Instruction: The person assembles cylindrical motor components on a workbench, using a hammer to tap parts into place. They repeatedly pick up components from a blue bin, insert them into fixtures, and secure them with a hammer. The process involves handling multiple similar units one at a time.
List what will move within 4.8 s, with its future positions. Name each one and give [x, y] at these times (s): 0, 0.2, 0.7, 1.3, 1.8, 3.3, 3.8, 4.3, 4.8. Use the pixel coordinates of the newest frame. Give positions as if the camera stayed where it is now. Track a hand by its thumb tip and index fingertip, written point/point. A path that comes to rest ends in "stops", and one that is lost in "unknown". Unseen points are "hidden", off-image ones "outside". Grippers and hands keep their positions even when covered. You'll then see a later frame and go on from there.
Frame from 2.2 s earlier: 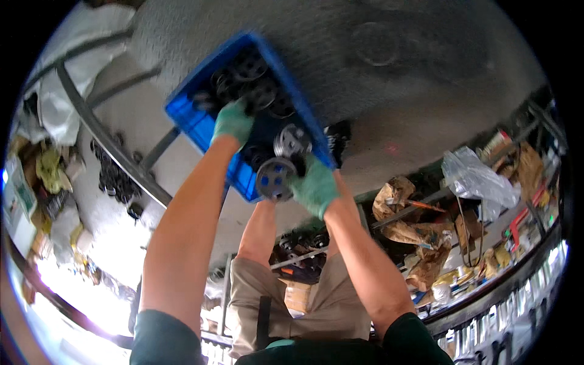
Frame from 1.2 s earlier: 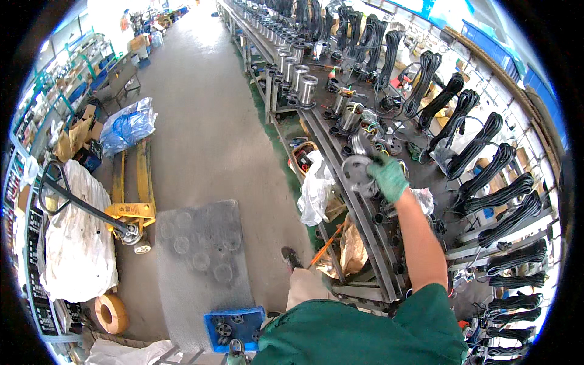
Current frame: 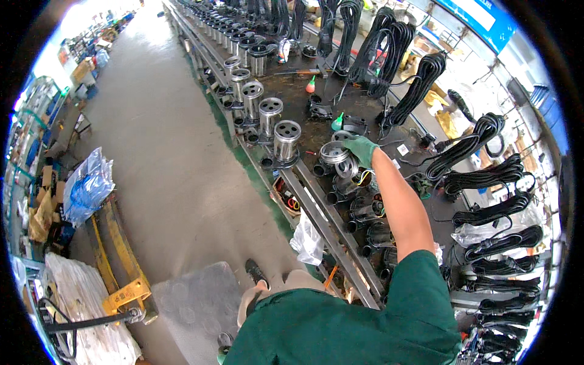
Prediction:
round metal end cap with holes: [343, 139] [341, 142] [341, 142] [341, 142] [341, 142] [339, 146] [340, 145] [315, 174] [309, 176]
round metal end cap with holes: [335, 152] [355, 151] hidden hidden hidden [349, 187] [354, 186] [356, 185] [357, 181]
round metal end cap with holes: [347, 167] [371, 173] [375, 189] [378, 205] [385, 204] stops
round metal end cap with holes: [224, 340] [200, 317] [184, 277] [215, 204] [393, 224] [402, 234] stops
round metal end cap with holes: hidden hidden hidden [213, 228] [413, 237] [419, 260] stops
cylindrical steel motor housing: [328, 162] [328, 162] [328, 162] [328, 162] [328, 162] [329, 159] [330, 160] [307, 186] [303, 186]
left hand: [229, 328]/[224, 325] [207, 319]/[202, 316] [189, 287]/[186, 283] [213, 226]/[213, 220] [372, 226]/[384, 218] [309, 184]/[314, 177] [310, 187]/[313, 186] [283, 207]/[286, 205] [275, 201]/[281, 199]
right hand: [340, 144]/[338, 140] [365, 146]/[369, 141] [351, 181]/[356, 171] [387, 203]/[394, 199] [417, 236]/[422, 218] [374, 244]/[383, 235] [345, 181]/[362, 163] stops

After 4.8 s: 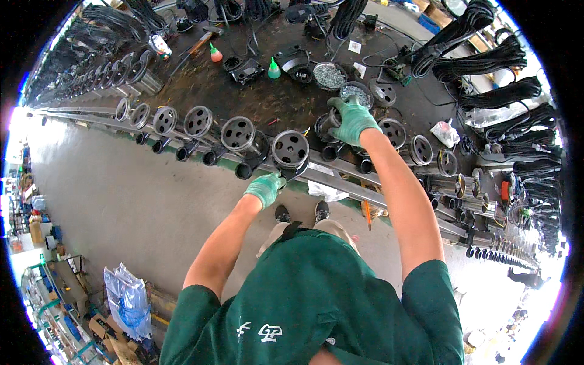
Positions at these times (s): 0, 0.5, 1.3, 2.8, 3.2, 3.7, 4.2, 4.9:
round metal end cap with holes: [340, 117] [340, 145] [335, 163] [334, 155] stops
round metal end cap with holes: [391, 133] [391, 133] [391, 133] [378, 163] [379, 184] [389, 181] [389, 181] hidden
round metal end cap with holes: [421, 150] [421, 150] [421, 150] [421, 150] [421, 150] [416, 159] [408, 192] [405, 192]
round metal end cap with holes: [447, 162] [447, 162] [447, 162] [447, 162] [447, 162] [447, 162] [447, 162] [433, 180]
cylindrical steel motor housing: [332, 128] [329, 151] [325, 168] [336, 160] stops
cylindrical steel motor housing: [384, 139] [384, 139] [384, 139] [372, 176] [379, 191] [396, 187] [396, 187] hidden
cylindrical steel motor housing: [411, 153] [411, 153] [411, 153] [411, 153] [411, 153] [409, 171] [406, 200] [407, 198]
cylindrical steel motor housing: [435, 167] [435, 167] [435, 167] [435, 167] [435, 167] [435, 167] [435, 167] [426, 188]
left hand: [277, 190]/[281, 184] [279, 192]/[282, 183] [279, 190]/[282, 183] [377, 177]/[388, 156] [367, 194]/[380, 178] [401, 189]/[419, 151] [394, 206]/[412, 184] [420, 192]/[445, 171]
right hand: [333, 131]/[332, 100] [325, 158]/[334, 128] [326, 177]/[326, 147] [341, 199]/[344, 197] [360, 197]/[361, 194] [375, 198]/[373, 195] [371, 217]/[370, 212] [398, 210]/[397, 207]

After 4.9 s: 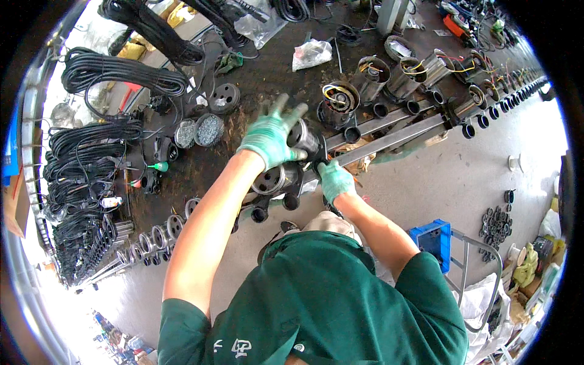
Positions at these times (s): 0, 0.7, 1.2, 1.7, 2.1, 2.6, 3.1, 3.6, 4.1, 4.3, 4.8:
round metal end cap with holes: [294, 132] [319, 156] hidden hidden hidden hidden hidden hidden hidden hidden hidden
cylindrical steel motor housing: [306, 141] [324, 160] [379, 182] hidden hidden hidden hidden hidden hidden hidden hidden
round metal end cap with holes: hidden hidden hidden hidden hidden hidden [436, 236] [430, 217] [422, 213] [421, 212] [418, 210]
round metal end cap with holes: hidden hidden hidden hidden hidden hidden [435, 240] [429, 221] [421, 217] [420, 217] [417, 215]
left hand: [296, 156]/[301, 107] [309, 176]/[322, 139] [372, 209]/[394, 165] [401, 206]/[407, 193] [419, 217]/[420, 208] [433, 223]/[434, 219] [440, 235]/[438, 232] [432, 217]/[427, 209] [423, 214]/[420, 205] [421, 213]/[420, 205] [418, 212]/[417, 203]
right hand: [324, 173]/[323, 170] [333, 195]/[331, 183] [380, 285]/[381, 285] [410, 269]/[409, 268] [425, 236]/[423, 237] [426, 234]/[428, 235] [434, 246]/[433, 243] [419, 274]/[420, 272] [419, 255]/[417, 257] [426, 263]/[424, 268] [426, 258]/[428, 260]

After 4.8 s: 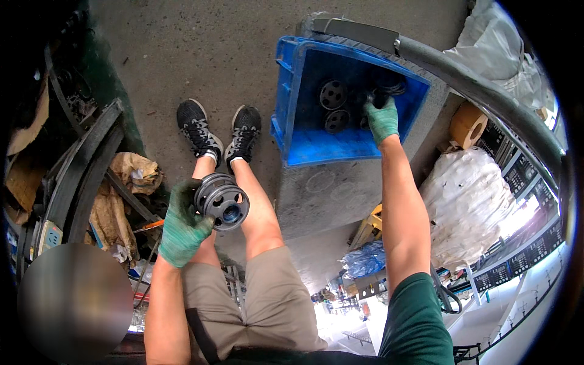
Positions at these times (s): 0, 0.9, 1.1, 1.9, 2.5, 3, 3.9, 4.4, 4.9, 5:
round metal end cap with holes: hidden [356, 106] [334, 168] outside outside stops
round metal end cap with holes: hidden [342, 140] [338, 203] outside outside outside outside stops
round metal end cap with holes: [215, 190] [186, 286] outside outside outside outside outside outside hidden hidden
round metal end cap with holes: [225, 207] [202, 307] outside outside outside outside outside hidden hidden hidden
left hand: [217, 220]/[198, 181] [201, 316]/[169, 266] outside/[164, 358] outside outside outside outside outside unknown
right hand: [365, 101]/[372, 90] [356, 135]/[356, 120] [344, 208]/[338, 187] outside outside outside outside unknown

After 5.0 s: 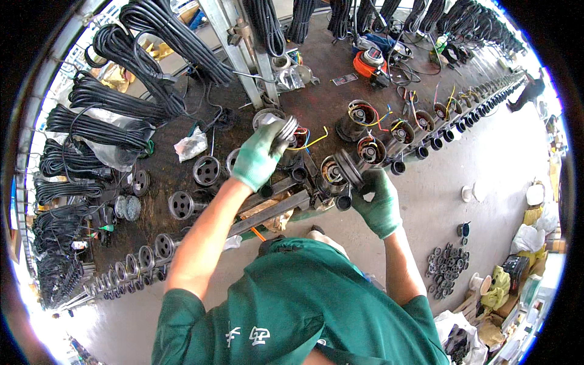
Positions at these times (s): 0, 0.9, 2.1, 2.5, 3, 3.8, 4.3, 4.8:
round metal end cap with holes: [181, 204] [181, 204] [192, 225] [191, 232] stops
round metal end cap with holes: [206, 170] [206, 170] [206, 170] [206, 170] [208, 169] [212, 222] [214, 214] [214, 214]
round metal end cap with holes: [235, 162] [235, 162] [235, 162] [235, 162] [235, 162] [235, 162] [263, 151] [264, 185]
round metal end cap with holes: [349, 170] [336, 166] stops
cylindrical steel motor housing: [192, 205] [192, 205] [201, 232] [195, 239] stops
cylindrical steel motor housing: [213, 178] [213, 178] [213, 178] [213, 178] [211, 181] [208, 233] [214, 221] [214, 221]
cylindrical steel motor housing: [242, 172] [242, 172] [242, 172] [242, 172] [242, 172] [242, 172] [261, 164] [266, 195]
left hand: [283, 144]/[283, 124] [280, 197]/[278, 183] [238, 246]/[236, 237] [236, 250]/[234, 244] [255, 215]/[247, 201] [262, 239]/[261, 232] [263, 244]/[259, 234] [262, 204]/[263, 163]
right hand: [353, 192]/[361, 177] [335, 196]/[329, 180] [196, 236]/[186, 218] [200, 250]/[181, 229] [261, 221]/[257, 207] [223, 225]/[211, 208] [280, 198]/[277, 188] [283, 219]/[282, 216]

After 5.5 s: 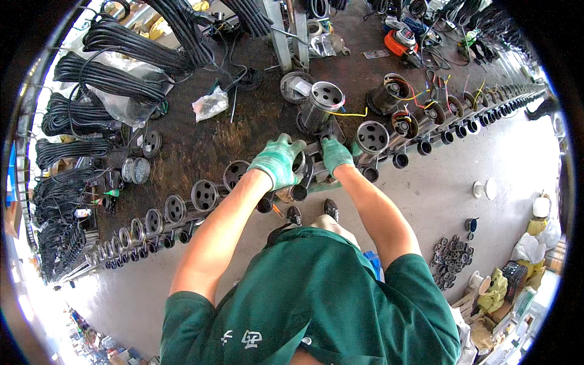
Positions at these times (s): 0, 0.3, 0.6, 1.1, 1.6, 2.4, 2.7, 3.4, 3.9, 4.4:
round metal end cap with holes: [327, 95] [321, 115] [321, 126] [323, 135] [334, 138] [332, 139] [331, 137] [329, 102] [331, 102] [333, 98]
round metal end cap with holes: [372, 136] [372, 136] [372, 136] [372, 136] [372, 136] [358, 144] [363, 143] [362, 142] [367, 140] [362, 143]
cylindrical steel motor housing with wires: [318, 109] [321, 128] [322, 139] [323, 146] [335, 150] [334, 148] [332, 147] [327, 112] [331, 110] [338, 107]
cylindrical steel motor housing: [368, 147] [368, 147] [368, 147] [368, 147] [368, 147] [355, 155] [361, 154] stops
left hand: [298, 177]/[300, 145] [298, 178]/[299, 146] [297, 178]/[300, 144] [295, 181]/[297, 145] [330, 161]/[342, 122] [316, 163]/[331, 129] [324, 160]/[329, 127] [336, 125]/[334, 87] [343, 121]/[338, 83] [372, 159]/[366, 122]
right hand: [326, 152]/[325, 143] [331, 168]/[330, 162] [328, 177]/[328, 174] [329, 182]/[328, 176] [331, 186]/[331, 177] [361, 178]/[358, 172] [363, 177]/[358, 175] [365, 177]/[361, 175] [401, 176]/[399, 172] [423, 142]/[420, 141]

